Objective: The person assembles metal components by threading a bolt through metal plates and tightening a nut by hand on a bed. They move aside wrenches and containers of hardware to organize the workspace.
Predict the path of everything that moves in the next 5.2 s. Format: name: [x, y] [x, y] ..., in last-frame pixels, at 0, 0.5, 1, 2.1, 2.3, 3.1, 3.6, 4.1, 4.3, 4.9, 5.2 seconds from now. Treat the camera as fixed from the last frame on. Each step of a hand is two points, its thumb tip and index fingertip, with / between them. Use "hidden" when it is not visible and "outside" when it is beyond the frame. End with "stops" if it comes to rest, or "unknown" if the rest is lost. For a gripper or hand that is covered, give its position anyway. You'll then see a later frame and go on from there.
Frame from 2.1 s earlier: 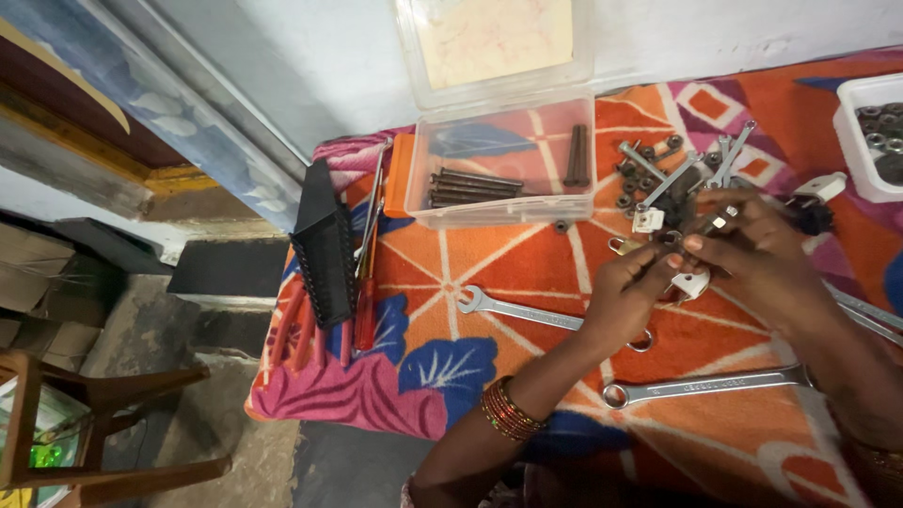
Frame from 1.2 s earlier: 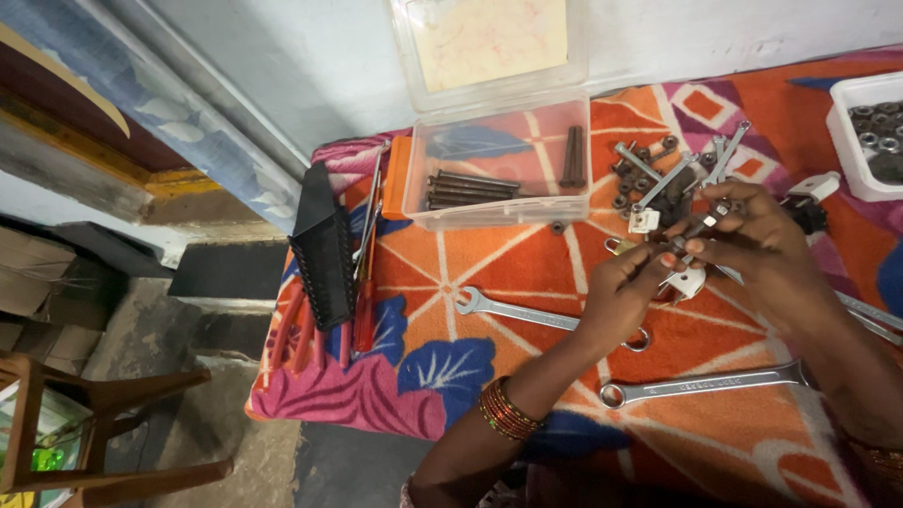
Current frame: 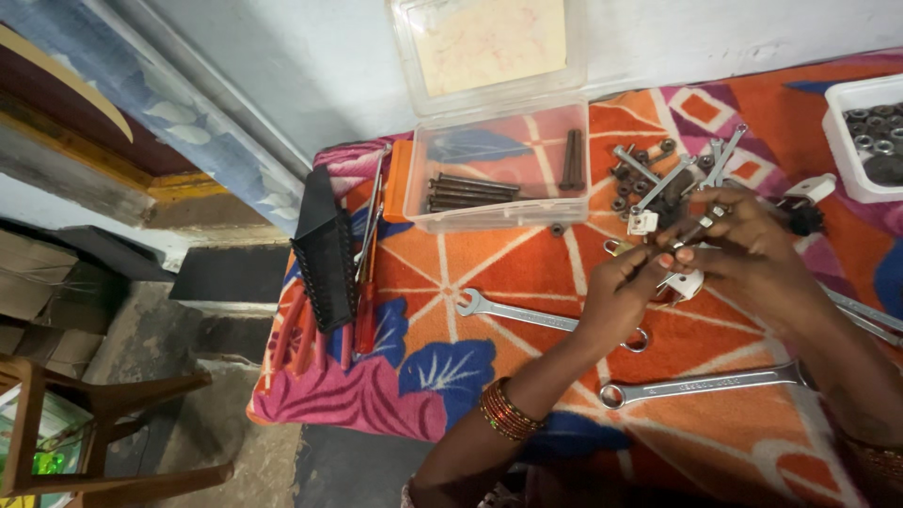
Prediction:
left hand: [667, 257]/[680, 264] [673, 264]/[686, 267] [668, 258]/[682, 266] [671, 260]/[684, 261] [673, 260]/[683, 264] [674, 261]/[685, 261] [678, 261]/[686, 269] [685, 273]/[688, 268] stops

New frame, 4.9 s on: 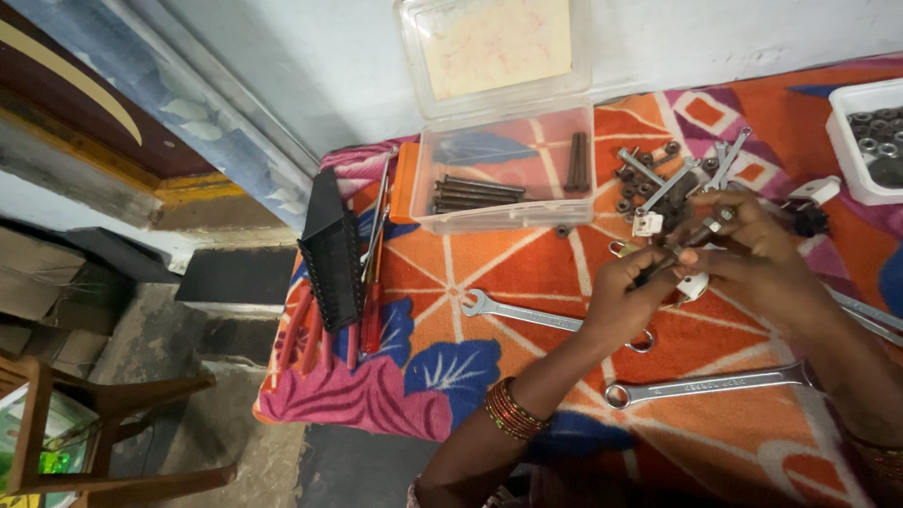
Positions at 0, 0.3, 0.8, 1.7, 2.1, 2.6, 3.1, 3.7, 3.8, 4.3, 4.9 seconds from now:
long dark bolt with silver hex nuts: [683, 247] [682, 247] [682, 248] [687, 249] [684, 247] [685, 249] [685, 250] [730, 231] [727, 231] [724, 245] [712, 239]
left hand: [684, 271]/[689, 270] [683, 270]/[687, 268] [684, 271]/[686, 274] [685, 276]/[686, 275] [684, 269]/[687, 273] [685, 273]/[687, 275] [684, 273]/[686, 276] [683, 267]/[697, 278] [687, 270]/[694, 286] [711, 301]/[718, 307] [707, 294]/[710, 283]
right hand: [691, 256]/[693, 206] [694, 256]/[693, 201] [696, 257]/[697, 207] [688, 253]/[690, 207] [692, 254]/[692, 200] [687, 255]/[692, 206] [682, 256]/[687, 208] [724, 227]/[745, 188] [718, 230]/[739, 190] [726, 214]/[706, 204] [730, 231]/[679, 232]

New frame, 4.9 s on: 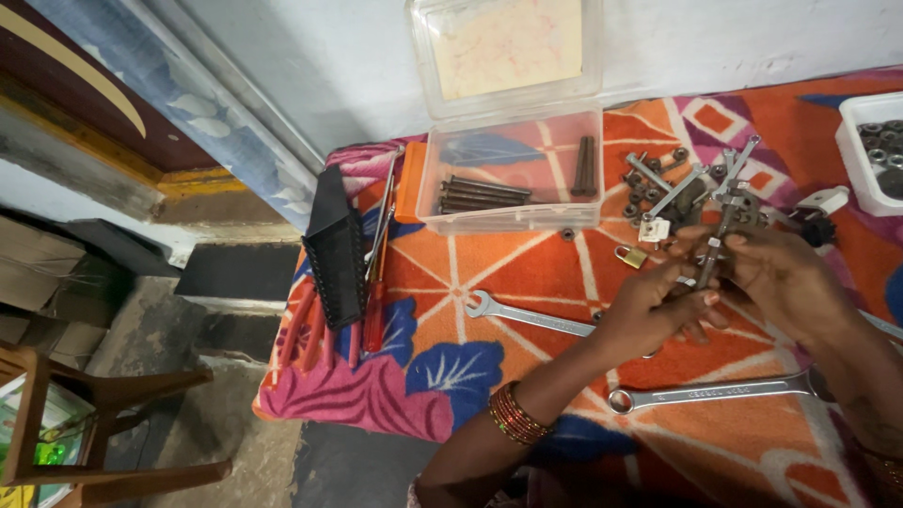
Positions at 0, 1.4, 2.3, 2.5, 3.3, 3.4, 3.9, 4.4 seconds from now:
long dark bolt with silver hex nuts: [715, 243] [710, 233] [710, 238] [706, 235] [709, 236] [709, 236] [710, 237] [739, 247]
left hand: [711, 298]/[713, 287] [705, 290]/[700, 265] [697, 294]/[697, 280] [699, 294]/[693, 273] [699, 292]/[695, 271] [699, 293]/[695, 274] [702, 295]/[691, 278] [666, 251]/[650, 241]
right hand: [734, 235]/[683, 236] [725, 237]/[696, 233] [710, 247]/[703, 242] [713, 245]/[698, 241] [720, 242]/[696, 236] [722, 245]/[697, 240] [717, 239]/[698, 237] [727, 220]/[701, 226]

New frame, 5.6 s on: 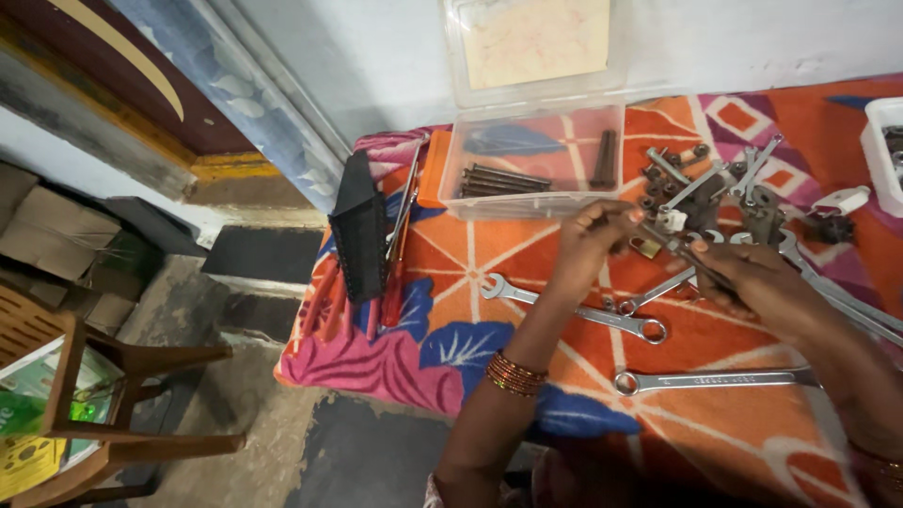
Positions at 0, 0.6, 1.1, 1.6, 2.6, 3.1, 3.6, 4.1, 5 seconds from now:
left hand: [636, 216]/[637, 214] [636, 215]/[634, 218] [635, 217]/[634, 222] [648, 220]/[644, 230] stops
right hand: [698, 243]/[673, 271] [682, 254]/[667, 268] [673, 261]/[663, 266] [685, 251]/[671, 277] [691, 253]/[666, 274] [672, 272]/[672, 277] [682, 257]/[669, 279] [688, 248]/[670, 284] [685, 258]/[668, 272]

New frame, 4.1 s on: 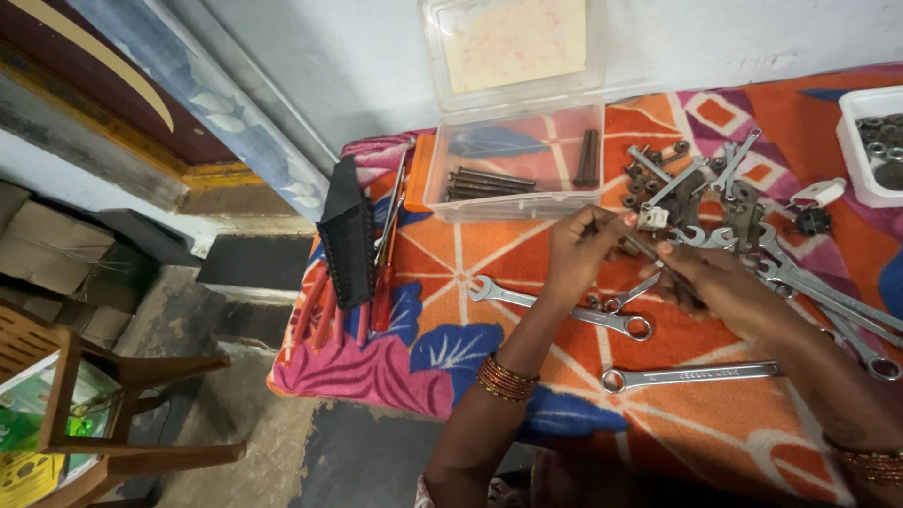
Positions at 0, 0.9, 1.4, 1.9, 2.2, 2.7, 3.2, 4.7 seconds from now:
left hand: [628, 220]/[625, 231] [627, 218]/[623, 231] [628, 219]/[625, 232] [625, 218]/[621, 233] [627, 218]/[619, 236] [624, 219]/[615, 235] [625, 218]/[606, 229] [616, 218]/[605, 251]
right hand: [666, 247]/[650, 282] [664, 256]/[649, 270] [668, 251]/[651, 277] [665, 245]/[652, 276] [654, 270]/[655, 268] [649, 267]/[654, 263] [660, 272]/[665, 255] [658, 272]/[657, 270]

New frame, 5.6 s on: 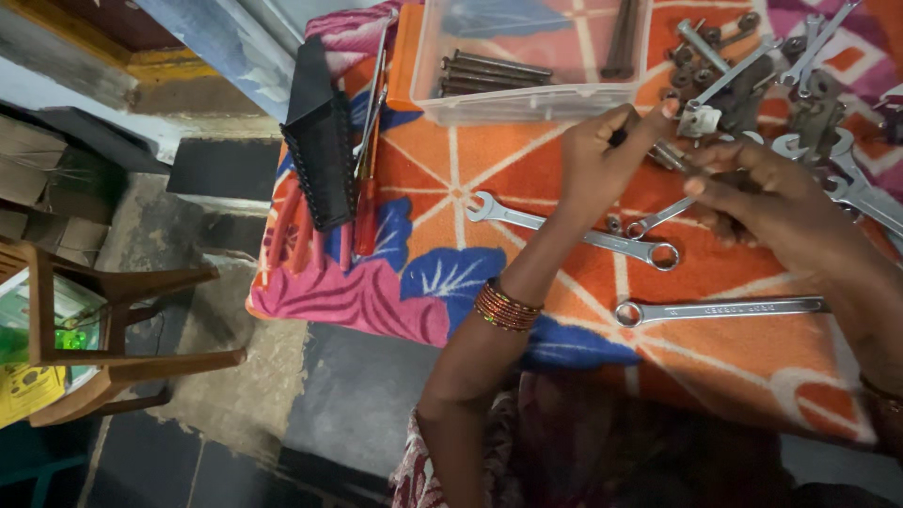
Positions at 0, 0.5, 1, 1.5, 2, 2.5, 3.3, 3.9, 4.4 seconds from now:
long dark bolt with silver hex nuts: [681, 161] [683, 163] [702, 167] [695, 158] [714, 148] [732, 162] [720, 148] [718, 155] [715, 147]
left hand: [664, 113]/[637, 150] [666, 112]/[630, 150] [672, 110]/[633, 152] [671, 106]/[644, 146] [667, 107]/[659, 132] [699, 139]/[701, 127] [704, 145]/[718, 127] [701, 142]/[710, 132] [695, 143]/[706, 130]
right hand: [693, 184]/[693, 182] [709, 180]/[702, 189] [728, 165]/[720, 200] [723, 178]/[720, 198] [732, 173]/[732, 159] [774, 123]/[738, 152] [730, 171]/[718, 168] [737, 148]/[703, 179] [730, 175]/[733, 154]

